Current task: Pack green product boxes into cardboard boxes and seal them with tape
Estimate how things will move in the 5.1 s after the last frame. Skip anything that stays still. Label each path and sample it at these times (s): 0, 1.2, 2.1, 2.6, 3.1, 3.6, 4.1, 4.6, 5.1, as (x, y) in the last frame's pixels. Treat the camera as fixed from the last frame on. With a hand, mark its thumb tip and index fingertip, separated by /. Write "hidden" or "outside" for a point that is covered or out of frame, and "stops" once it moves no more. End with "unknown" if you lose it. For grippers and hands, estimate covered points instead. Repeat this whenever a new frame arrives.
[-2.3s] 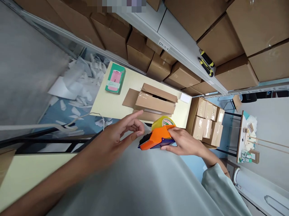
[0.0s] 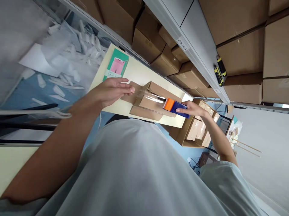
orange and blue tape dispenser: (175, 107) (167, 110) (172, 112) (192, 120) (184, 116) (179, 116) (181, 127) (180, 132) (183, 124)
small cardboard shipping box: (154, 101) hidden (156, 107) (159, 107) (160, 107) (160, 108) (159, 102) stops
right hand: (175, 112)/(183, 112) (166, 113)/(173, 114) (172, 116)/(176, 116) (192, 123)/(193, 124) (183, 120)/(187, 120) (176, 117)/(178, 119) (176, 133)/(180, 132) (183, 138)/(179, 137) (185, 129)/(182, 128)

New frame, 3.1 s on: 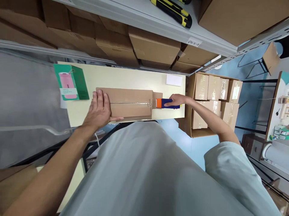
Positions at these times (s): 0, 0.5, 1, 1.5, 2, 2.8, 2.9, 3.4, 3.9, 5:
orange and blue tape dispenser: (166, 103) (165, 104) (148, 123) (116, 138) (94, 128) outside outside outside stops
small cardboard shipping box: (129, 104) (128, 104) (123, 99) (123, 99) (123, 99) (123, 99) (123, 99) (123, 99) (129, 103) (127, 101)
left hand: (129, 117)/(106, 93) (130, 116)/(106, 94) (134, 139)/(111, 102) (75, 178)/outside unknown
right hand: (162, 109)/(173, 108) (160, 108)/(166, 108) (138, 134)/(149, 129) (113, 149)/(117, 146) (84, 140)/(98, 135) outside outside (110, 35)/(127, 13) (145, 98)/(154, 93) (148, 96)/(151, 91)

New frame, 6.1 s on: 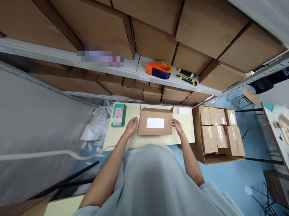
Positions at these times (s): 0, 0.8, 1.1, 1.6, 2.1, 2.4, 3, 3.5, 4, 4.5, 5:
small cardboard shipping box: (155, 121) (152, 122) (151, 121) (152, 123) (154, 123) (154, 124) (134, 128) (141, 128) (153, 128) (120, 163) outside
right hand: (173, 118)/(170, 120) (181, 125)/(176, 126) (172, 123)/(170, 121) (171, 123)/(171, 123) (168, 108)/(169, 114) (166, 108)/(168, 114) (137, 104)/(139, 100) (152, 111)/(155, 107) (178, 121)/(182, 117) (145, 132)/(147, 124) outside/(55, 202)

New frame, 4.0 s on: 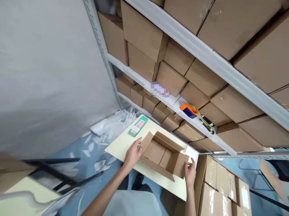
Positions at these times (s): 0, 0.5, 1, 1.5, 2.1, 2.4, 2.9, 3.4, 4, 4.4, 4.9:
small cardboard shipping box: (163, 155) (128, 169) outside outside outside outside outside outside outside outside outside
left hand: (140, 146)/(141, 139) (75, 197)/(77, 181) outside unknown
right hand: (186, 160)/(190, 158) (157, 154)/(160, 148) (41, 200)/(58, 181) outside outside outside outside unknown

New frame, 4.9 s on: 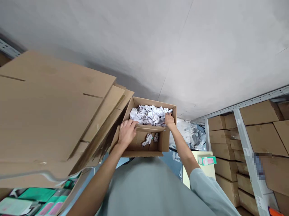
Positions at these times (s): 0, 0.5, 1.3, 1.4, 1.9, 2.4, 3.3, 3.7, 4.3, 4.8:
small cardboard shipping box: (142, 141) (144, 140) (139, 147) (139, 147) (139, 147) (139, 147) (152, 154) (184, 187) outside outside
crumpled white paper wad: hidden (170, 116) (137, 142) (135, 144) (136, 144) (161, 158) stops
left hand: (135, 127)/(138, 125) (136, 127)/(139, 124) (128, 131)/(134, 122) (125, 135)/(132, 126) (128, 145)/(135, 142) (121, 147)/(127, 138) (129, 148)/(130, 140) (173, 165)/(173, 156) (212, 194)/(209, 184) (219, 190)/(213, 181)
right hand: (164, 122)/(165, 115) (172, 120)/(169, 116) (143, 140)/(147, 137) (140, 141)/(143, 138) (138, 142)/(141, 138) (162, 123)/(164, 119) (179, 161)/(178, 165) outside outside outside

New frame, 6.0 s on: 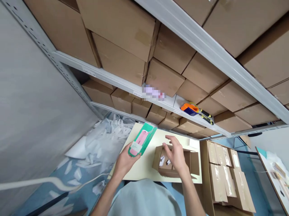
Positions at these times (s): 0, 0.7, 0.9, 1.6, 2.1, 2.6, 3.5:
green product box with pink picture: hidden (192, 162) (187, 160) (183, 158) (179, 158) (184, 163) (184, 163)
right hand: (165, 143)/(164, 138) (196, 168)/(195, 156) (191, 167)/(190, 156) (187, 164)/(186, 155) (184, 161)/(181, 154) (191, 163)/(190, 159) (196, 165)/(197, 171)

